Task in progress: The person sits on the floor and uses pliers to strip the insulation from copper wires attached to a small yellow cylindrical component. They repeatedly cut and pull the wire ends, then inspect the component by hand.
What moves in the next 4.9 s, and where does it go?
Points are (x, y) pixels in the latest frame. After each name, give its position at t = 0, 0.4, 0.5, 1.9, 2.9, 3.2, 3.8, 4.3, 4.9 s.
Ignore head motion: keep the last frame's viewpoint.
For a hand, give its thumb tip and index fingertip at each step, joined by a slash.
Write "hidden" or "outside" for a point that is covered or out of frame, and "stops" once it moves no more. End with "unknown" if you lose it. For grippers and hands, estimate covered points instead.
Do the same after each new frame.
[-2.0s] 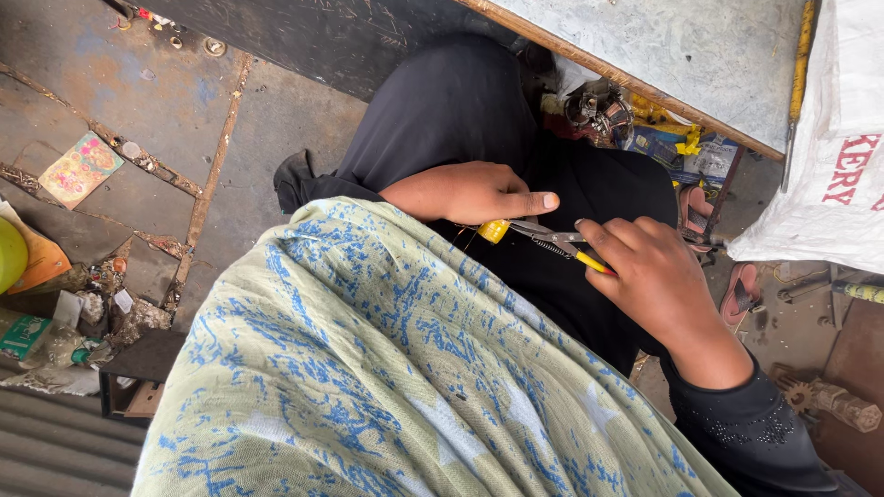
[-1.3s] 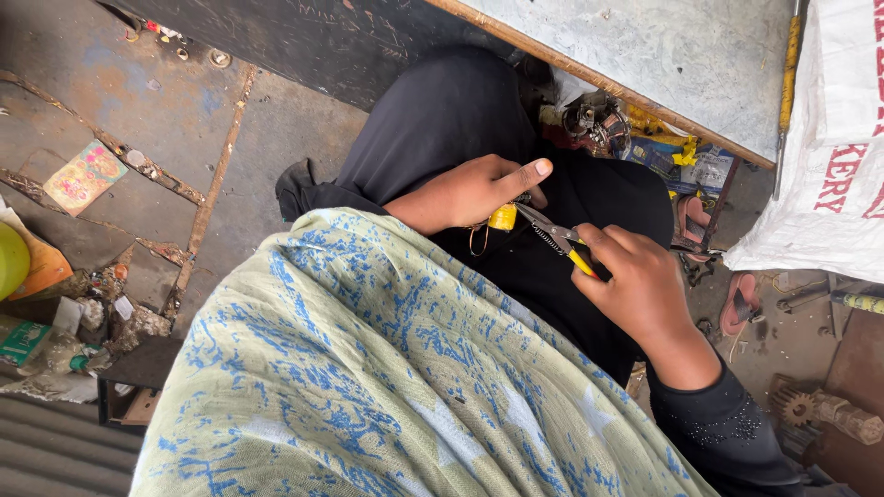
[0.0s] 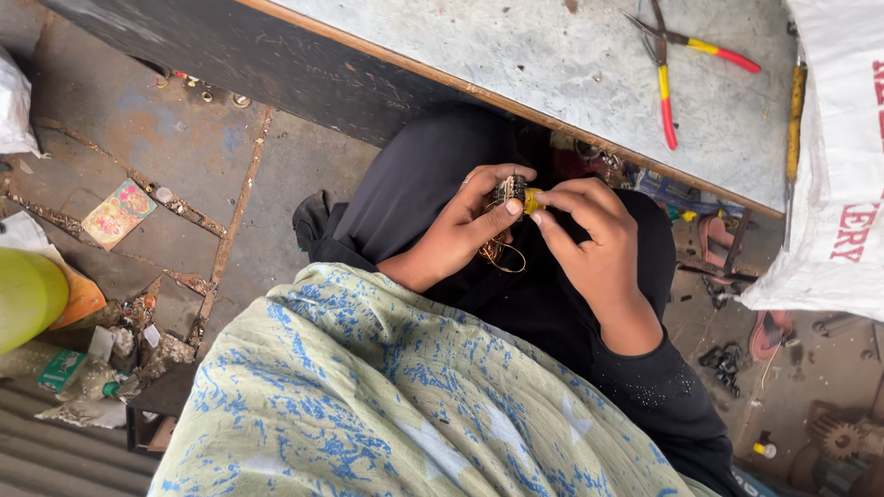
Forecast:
yellow cylindrical component with copper wires: (519, 199) (517, 204) (517, 206) (526, 199) (533, 204) (528, 206) (543, 262) (543, 260) (538, 235)
thin strip of yellow tape: hidden hidden hidden (531, 215) (533, 222) (542, 225) (577, 241) (578, 256) (611, 218)
left hand: (514, 204)/(527, 176) (520, 225)/(528, 188) (517, 225)/(526, 190) (523, 228)/(527, 180) (519, 216)/(530, 185) (507, 205)/(522, 196) (523, 280)/(559, 242) (538, 275)/(544, 234) (534, 266)/(541, 207)
right hand: (536, 214)/(541, 196) (533, 220)/(539, 210) (531, 223)/(537, 215) (554, 223)/(541, 215) (533, 236)/(534, 237) (547, 242)/(555, 243) (593, 236)/(600, 238) (597, 262)/(597, 260) (605, 252)/(638, 225)

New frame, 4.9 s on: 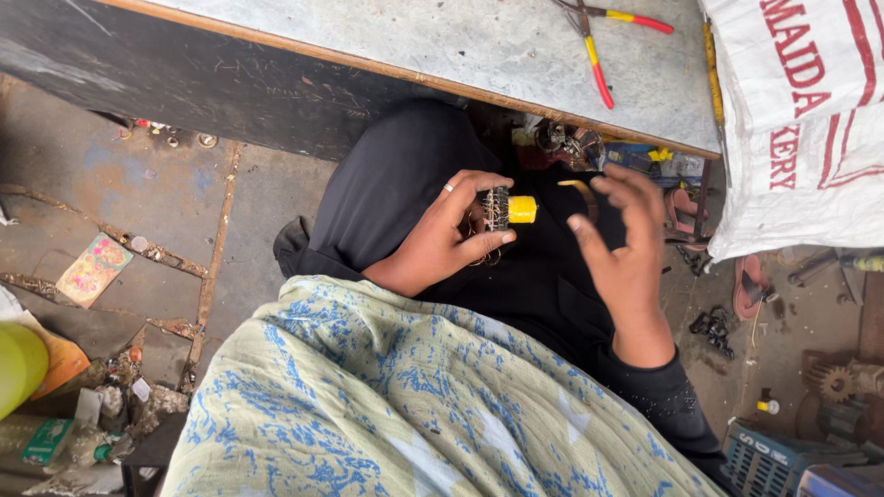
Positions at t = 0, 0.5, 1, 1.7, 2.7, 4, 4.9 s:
yellow cylindrical component with copper wires: (508, 210) (505, 204) (451, 162) (446, 157) (455, 167) (458, 178) (469, 206)
pliers with red and yellow handles: (595, 26) (595, 26) (595, 26) (539, 181) (506, 209) (511, 213) (512, 233)
thin strip of yellow tape: (575, 185) (541, 185) (511, 186) stops
left hand: (510, 239)/(508, 183) (502, 225)/(510, 173) (422, 151)/(462, 150) (416, 145)/(461, 150) (440, 159)/(463, 154) (466, 187)/(467, 157) (466, 202)/(486, 186)
right hand: (574, 218)/(599, 186) (538, 220)/(553, 178) (580, 106)/(641, 14) (543, 223)/(573, 170) (512, 243)/(532, 187) (506, 240)/(516, 198) (505, 270)/(514, 216)

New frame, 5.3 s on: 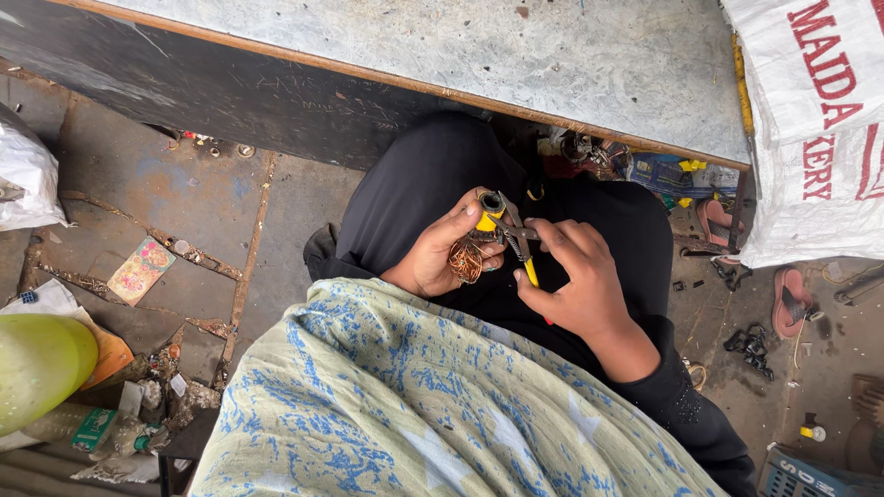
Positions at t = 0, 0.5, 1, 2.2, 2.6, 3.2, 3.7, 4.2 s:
yellow cylindrical component with copper wires: (486, 218) (476, 224) (489, 219) (482, 218) (486, 215) (451, 206) (475, 218) (528, 238)
pliers with red and yellow handles: (525, 244) (520, 243) (534, 245) (521, 260) (621, 154) (513, 239) (555, 249) (563, 238)
left hand: (472, 201)/(495, 206) (466, 197)/(489, 215) (491, 236)/(498, 208) (475, 218)/(490, 210) (483, 228)/(496, 196) (443, 225)/(459, 175) (465, 235)/(470, 187) (503, 273)/(473, 168)
right hand: (521, 275)/(532, 222) (526, 264)/(533, 227) (534, 272)/(542, 227) (527, 276)/(527, 246) (601, 181)/(627, 124) (516, 263)/(513, 219) (522, 272)/(537, 233) (544, 251)/(549, 225)

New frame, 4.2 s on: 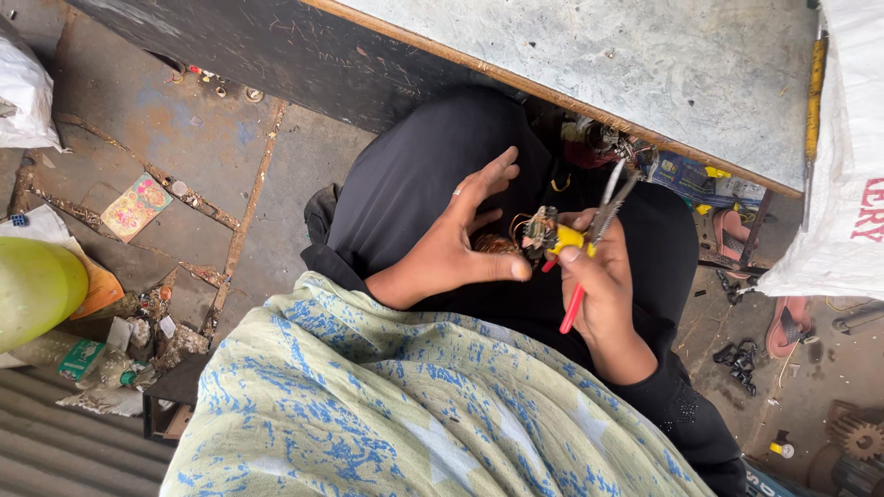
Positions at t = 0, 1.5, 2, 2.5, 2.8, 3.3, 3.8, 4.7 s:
yellow cylindrical component with copper wires: (552, 235) (510, 219) (508, 215) (517, 223) (514, 223) (514, 221) (511, 219) (504, 203)
pliers with red and yellow handles: (591, 240) (529, 307) (574, 264) (557, 270) (558, 273) (564, 267) (564, 266) (703, 68)
left hand: (524, 272)/(506, 153) (495, 209)/(514, 186) (494, 216)/(506, 183) (513, 235)/(528, 194) (514, 235)/(525, 194) (512, 227)/(523, 192) (512, 221)/(518, 191) (497, 207)/(504, 173)
right hand: (568, 252)/(577, 223) (518, 347)/(512, 274) (582, 301)/(559, 257) (561, 302)/(578, 255) (562, 306)/(576, 256) (576, 300)/(585, 254) (583, 299)/(584, 253) (633, 134)/(669, 95)

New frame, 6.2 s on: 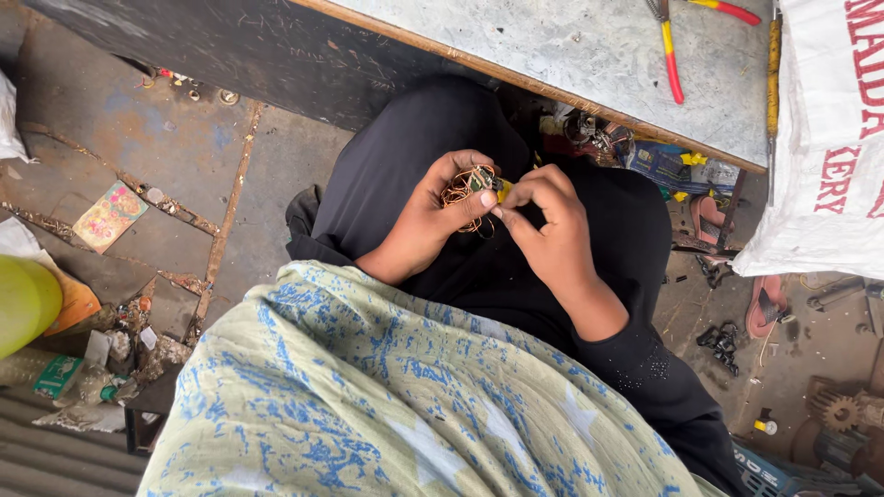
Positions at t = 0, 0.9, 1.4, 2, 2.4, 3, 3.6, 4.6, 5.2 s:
yellow cylindrical component with copper wires: (490, 185) (491, 187) (496, 189) (498, 191) (498, 192) (514, 195) (509, 203) (512, 210) (506, 200)
left hand: (487, 196)/(490, 167) (498, 207)/(494, 174) (497, 204)/(495, 169) (501, 210)/(495, 173) (497, 208)/(494, 174) (506, 218)/(511, 157) (510, 230)/(520, 189) (524, 237)/(515, 191) (517, 236)/(509, 183)
right hand: (498, 212)/(511, 202) (500, 211)/(511, 198) (502, 211)/(517, 197) (502, 214)/(520, 204) (503, 214)/(520, 200) (522, 215)/(531, 179) (529, 214)/(540, 191) (524, 220)/(529, 213) (524, 213)/(525, 196)

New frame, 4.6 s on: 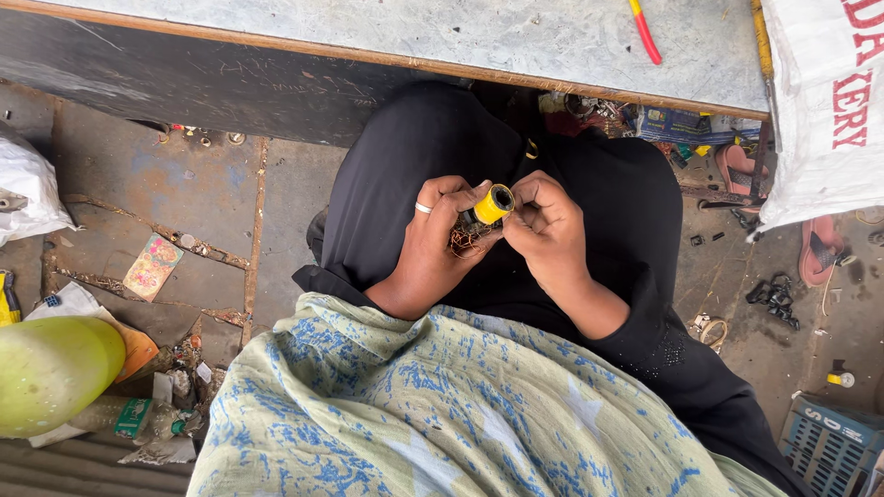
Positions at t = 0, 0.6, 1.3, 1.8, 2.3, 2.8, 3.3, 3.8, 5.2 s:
yellow cylindrical component with copper wires: (488, 208) (479, 200) (493, 212) (487, 212) (490, 212) (489, 210) (493, 214) (480, 204) (293, 244)
left hand: (505, 234)/(483, 190) (495, 234)/(478, 183) (499, 248)/(495, 200) (494, 244)/(492, 197) (494, 241)/(496, 197) (497, 241)/(498, 190) (492, 239)/(502, 201) (475, 224)/(489, 187) (288, 265)/(285, 224)
right hand: (505, 215)/(507, 208) (501, 209)/(499, 192) (507, 211)/(503, 206) (514, 212)/(506, 194) (507, 206)/(509, 201) (519, 207)/(507, 200) (521, 205)/(512, 204) (515, 214)/(515, 199) (544, 216)/(541, 199)

